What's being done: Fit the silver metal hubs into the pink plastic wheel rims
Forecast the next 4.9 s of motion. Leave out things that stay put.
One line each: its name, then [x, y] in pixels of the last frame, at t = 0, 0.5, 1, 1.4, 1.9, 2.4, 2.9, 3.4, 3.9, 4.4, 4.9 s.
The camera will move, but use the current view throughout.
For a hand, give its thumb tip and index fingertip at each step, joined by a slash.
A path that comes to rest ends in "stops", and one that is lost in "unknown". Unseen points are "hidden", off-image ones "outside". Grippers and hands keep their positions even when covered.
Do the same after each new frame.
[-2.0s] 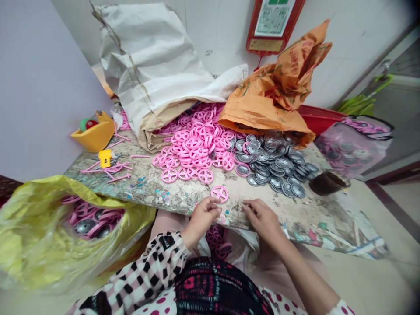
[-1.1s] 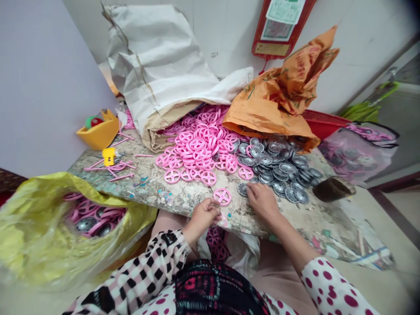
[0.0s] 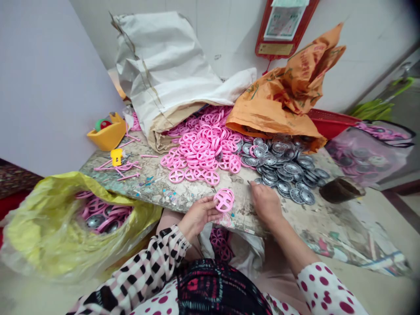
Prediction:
pink wheel rim: [223, 201] [226, 208] [232, 216] hidden hidden hidden hidden hidden hidden hidden hidden
silver metal hub: [253, 184] [228, 213] [233, 222] hidden hidden hidden hidden hidden hidden hidden hidden
pink wheel rim: [228, 194] [228, 194] [228, 194] [225, 195] [224, 196] [225, 195] [226, 196] [227, 195] [234, 205] [235, 214] [236, 242]
silver metal hub: hidden hidden hidden hidden hidden [226, 169] [249, 188] [265, 212] [255, 210] [235, 219] [236, 243]
left hand: [218, 203]/[219, 199] [232, 209]/[229, 203] [236, 215]/[231, 211] [219, 197]/[219, 192] [219, 200]/[220, 197] [218, 201]/[220, 197] [217, 201]/[219, 197] [222, 202]/[222, 205] [228, 202]/[225, 202] [238, 214]/[231, 211] [233, 218]/[233, 210]
right hand: [253, 189]/[250, 183] [235, 209]/[231, 198] [235, 215]/[232, 210] [241, 212]/[237, 208] [220, 157]/[226, 152] [232, 171]/[233, 172] [257, 196]/[253, 191] [271, 213]/[270, 204] [262, 207]/[264, 205] [238, 215]/[239, 204] [245, 228]/[242, 221]

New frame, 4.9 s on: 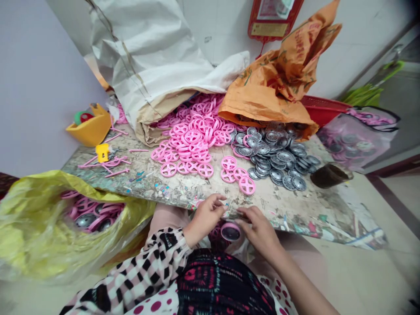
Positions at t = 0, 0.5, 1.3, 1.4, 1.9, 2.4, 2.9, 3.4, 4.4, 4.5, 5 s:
pink wheel rim: [247, 185] [225, 198] [226, 201] [226, 201] [231, 202] [231, 209] hidden hidden hidden hidden hidden
silver metal hub: [253, 173] [253, 173] [260, 192] [260, 192] [235, 203] [231, 213] hidden hidden hidden hidden hidden
pink wheel rim: [240, 174] [240, 174] [240, 174] [240, 174] [240, 174] [240, 174] [240, 174] [225, 202] [225, 197] stops
silver metal hub: hidden hidden hidden hidden hidden hidden hidden hidden [250, 175] [250, 174] [229, 194]
left hand: [227, 208]/[227, 201] [225, 201]/[223, 197] [223, 201]/[222, 198] [223, 201]/[222, 199] [229, 203]/[228, 199] [233, 208]/[229, 206] [225, 206]/[224, 199] [225, 200]/[221, 196] [224, 196]/[220, 198] stops
right hand: [238, 218]/[236, 211] [231, 207]/[226, 206] [260, 194]/[263, 188] [258, 195]/[262, 184] [242, 200]/[245, 201] [234, 207]/[234, 203] [242, 189]/[240, 186] [233, 199]/[232, 203] [248, 177]/[252, 171] [249, 176]/[249, 174] [236, 191]/[236, 186]

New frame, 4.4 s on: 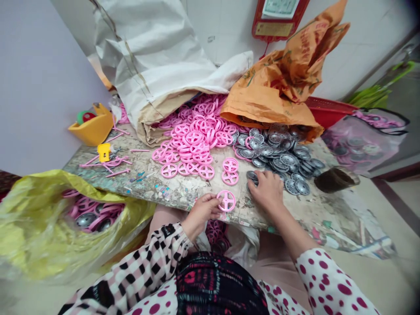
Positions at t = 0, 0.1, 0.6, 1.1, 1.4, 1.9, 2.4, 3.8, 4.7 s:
pink wheel rim: [226, 200] [226, 202] [225, 199] [222, 203] [221, 208] [224, 208] [230, 231] hidden hidden
silver metal hub: [253, 178] [252, 176] [230, 197] [222, 206] [222, 209] [224, 211] [229, 231] hidden hidden
pink wheel rim: [230, 177] [230, 177] [230, 177] [230, 177] [230, 177] [230, 177] [230, 177] [222, 197] [226, 199]
silver metal hub: hidden hidden [258, 181] [258, 181] [258, 181] [258, 181] [258, 181] [256, 182] [229, 200]
left hand: [225, 199]/[221, 201] [225, 199]/[221, 200] [225, 198]/[222, 198] [222, 202]/[220, 199] [223, 204]/[219, 203] [226, 205]/[223, 200] [228, 220]/[226, 214] [222, 198]/[219, 197] [226, 200]/[224, 195]
right hand: [251, 180]/[254, 174] [251, 179]/[252, 176] [238, 194]/[237, 189] [228, 202]/[226, 194] [224, 204]/[224, 200] [227, 206]/[226, 201] [231, 224]/[227, 220] [253, 182]/[252, 178] [233, 198]/[231, 191]

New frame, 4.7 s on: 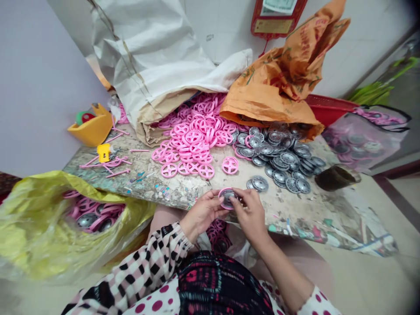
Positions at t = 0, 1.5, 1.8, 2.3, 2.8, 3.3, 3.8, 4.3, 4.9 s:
pink wheel rim: [230, 164] [230, 164] [218, 192] [219, 195] [221, 193] [225, 200] [230, 205] [231, 229] hidden
silver metal hub: [260, 183] [260, 183] [260, 183] [262, 185] [241, 192] [225, 204] [230, 209] [231, 229] hidden
left hand: [226, 200]/[224, 194] [216, 197]/[214, 194] [216, 192]/[215, 190] [217, 194]/[213, 191] [219, 193]/[216, 191] [228, 199]/[223, 196] [233, 205]/[227, 202] [227, 209]/[224, 201] [213, 196]/[213, 193]
right hand: [234, 198]/[231, 190] [231, 173]/[232, 173] [224, 200]/[220, 201] [259, 186]/[264, 179] [246, 188]/[251, 188] [229, 200]/[229, 194] [232, 202]/[230, 200] [232, 220]/[230, 219] [228, 174]/[228, 174]

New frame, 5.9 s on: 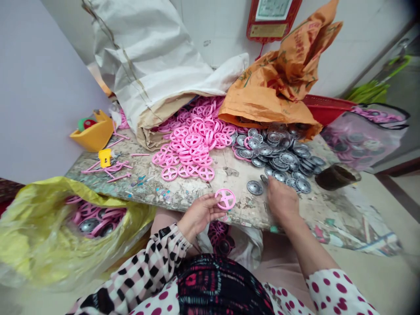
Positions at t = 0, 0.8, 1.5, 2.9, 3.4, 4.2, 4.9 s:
pink wheel rim: [225, 199] [232, 209] hidden hidden hidden hidden hidden
silver metal hub: [265, 180] [232, 213] hidden hidden hidden hidden hidden
silver metal hub: [255, 187] [255, 187] [255, 187] [233, 214] [239, 239] hidden hidden
pink wheel rim: [207, 173] [207, 173] [207, 174] [234, 210] [240, 237] hidden hidden
left hand: [221, 200]/[220, 197] [233, 207]/[228, 204] [207, 187]/[210, 181] [236, 205]/[227, 203] [218, 193]/[218, 186] [215, 192]/[217, 189] [215, 192]/[217, 191]
right hand: [269, 184]/[268, 179] [235, 206]/[232, 201] [253, 208]/[250, 204] [236, 205]/[236, 201] [241, 228]/[237, 219] [237, 152]/[245, 141] [230, 147]/[235, 140]

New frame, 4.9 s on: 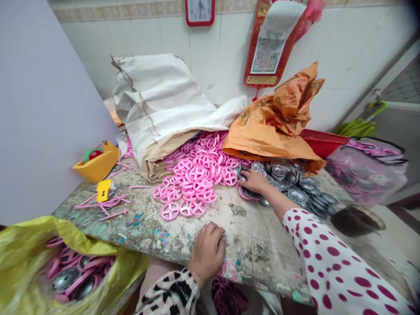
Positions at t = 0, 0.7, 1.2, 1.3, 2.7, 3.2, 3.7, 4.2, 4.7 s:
bunch of pink wheel rims: [205, 178] [200, 185] [214, 208] [220, 209] [231, 217] stops
pink wheel rim: hidden hidden hidden hidden [260, 235] [262, 237] [262, 237] [261, 234] [247, 258]
silver metal hub: hidden hidden hidden hidden hidden [260, 215] [285, 243] stops
left hand: [222, 238]/[225, 236] [222, 238]/[225, 237] [223, 241]/[226, 236] [223, 241]/[227, 236] [231, 249]/[227, 243] [229, 246]/[227, 242] [229, 246]/[227, 243] [228, 245]/[228, 243] [245, 255]/[242, 246]
right hand: [236, 181]/[240, 172] [195, 190]/[200, 174] [211, 209]/[217, 199] [219, 208]/[226, 202] [255, 240]/[257, 228] [256, 215]/[258, 214] [278, 249]/[281, 239] [266, 252]/[261, 247] [262, 262]/[259, 256]

